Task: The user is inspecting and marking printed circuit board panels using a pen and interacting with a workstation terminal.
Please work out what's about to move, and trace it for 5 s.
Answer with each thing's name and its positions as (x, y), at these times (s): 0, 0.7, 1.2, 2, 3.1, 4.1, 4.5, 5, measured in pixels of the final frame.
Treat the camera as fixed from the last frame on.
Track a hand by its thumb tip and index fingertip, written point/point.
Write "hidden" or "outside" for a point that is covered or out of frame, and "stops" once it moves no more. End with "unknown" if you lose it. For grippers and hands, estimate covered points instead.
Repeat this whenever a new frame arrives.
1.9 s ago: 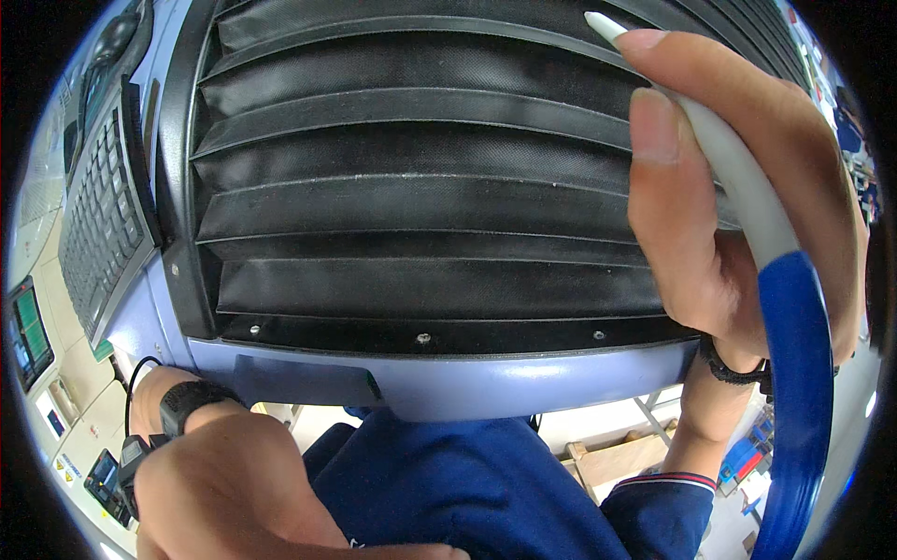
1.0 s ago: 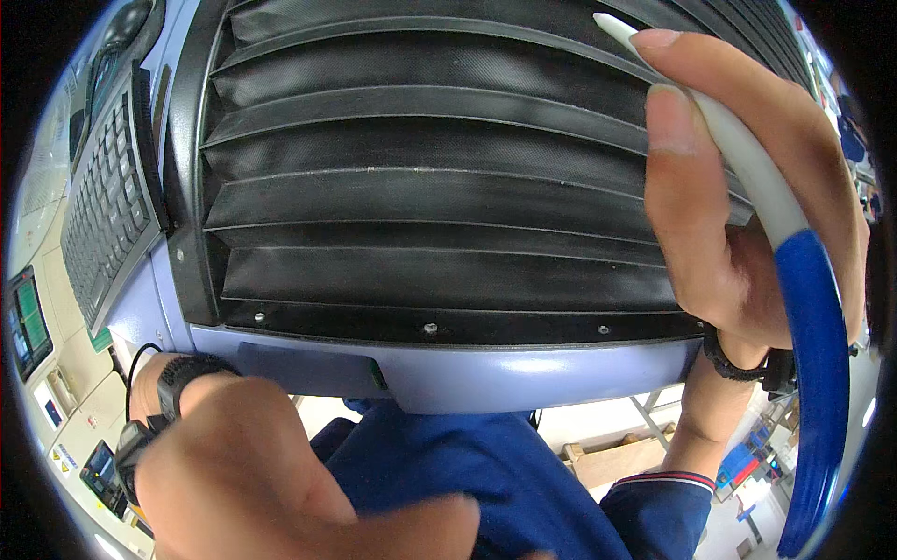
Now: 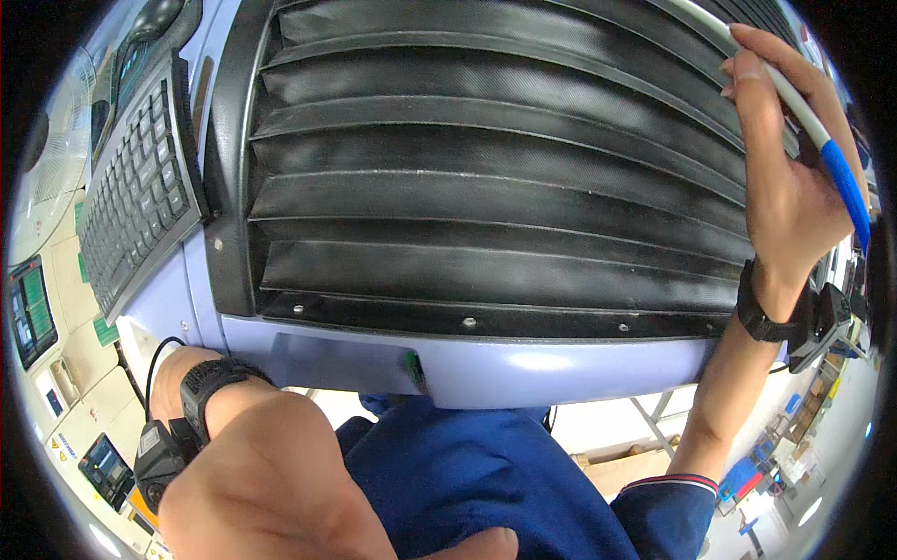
white pen with blue cap: (799, 106) (821, 100) (773, 51) hidden (660, 70) (748, 38) (739, 32) (730, 20)
left hand: outside (452, 68)/outside outside unknown

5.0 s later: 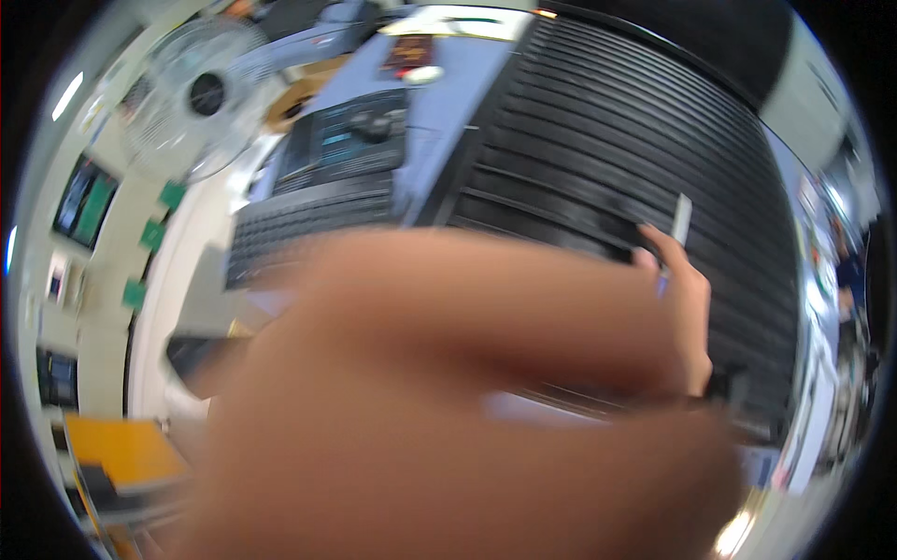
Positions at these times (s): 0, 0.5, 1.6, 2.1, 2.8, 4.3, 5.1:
white pen with blue cap: (674, 245) (675, 268) (692, 273) (682, 257) (680, 261) (674, 269) (675, 270)
left hand: (589, 527)/(634, 533) (504, 535)/outside (573, 511)/(627, 508) (592, 493)/(639, 483) (604, 509)/(649, 503) (553, 554)/outside (579, 556)/outside
right hand: (645, 255)/(651, 235) (643, 261)/(654, 240) (665, 261)/(674, 240) (662, 251)/(665, 232) (654, 240)/(656, 221) (644, 259)/(652, 242) (645, 259)/(654, 242)

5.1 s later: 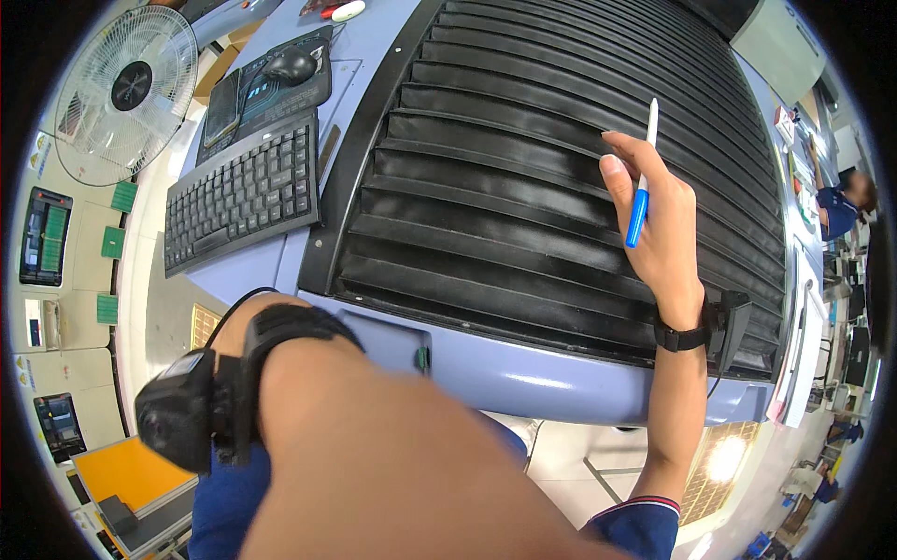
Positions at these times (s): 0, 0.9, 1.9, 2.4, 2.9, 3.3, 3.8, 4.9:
white pen with blue cap: (645, 175) (663, 171) (670, 164) (681, 166) (683, 164) (679, 159) hidden (656, 380)
copper and yellow circuit board panel: hidden hidden hidden hidden outside outside (567, 73) (392, 216)
left hand: (558, 554)/outside (635, 551)/(683, 550) (486, 162)/(474, 155) (469, 131)/(452, 125) (439, 112)/(427, 76) (434, 129)/(412, 76) (455, 83)/(433, 62) (232, 347)/(223, 300)
right hand: (606, 162)/(615, 144) (627, 159)/(631, 141) (660, 140)/(661, 127) (676, 135)/(667, 121) (664, 155)/(672, 124) (650, 152)/(666, 124) (620, 165)/(636, 122) (622, 348)/(627, 338)

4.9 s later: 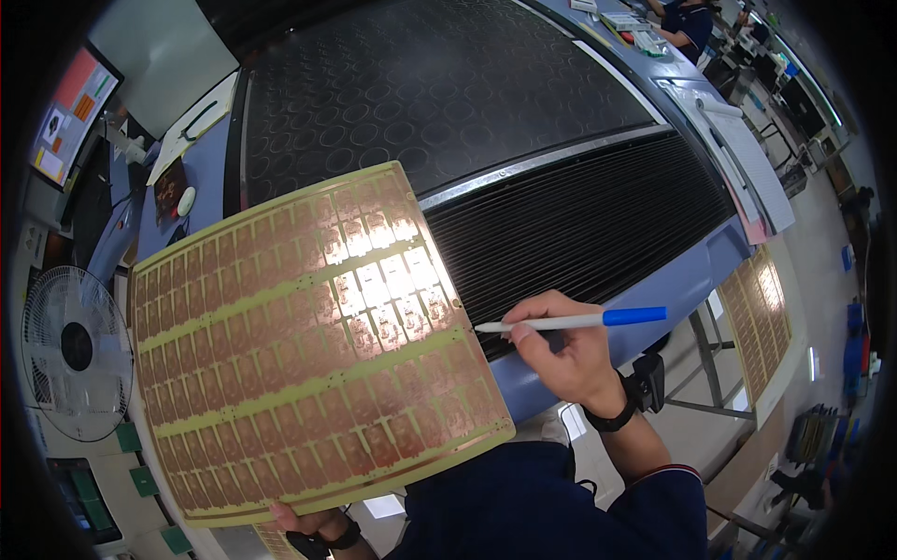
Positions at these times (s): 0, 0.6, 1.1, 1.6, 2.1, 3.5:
white pen with blue cap: (572, 322) (567, 333) (589, 325) (622, 289) (653, 291) hidden
copper and yellow circuit board panel: (301, 350) (305, 344) (302, 348) outside (309, 538) (303, 528)
left hand: (270, 503)/(245, 475) (269, 507)/(242, 474) (275, 501)/(252, 473) outside outside/(365, 557) (322, 493)/(309, 489)
right hand: (517, 323)/(518, 311) (507, 345)/(506, 340) (537, 333)/(537, 329) (602, 283)/(588, 276) (658, 291)/(641, 282) (719, 352)/(727, 344)

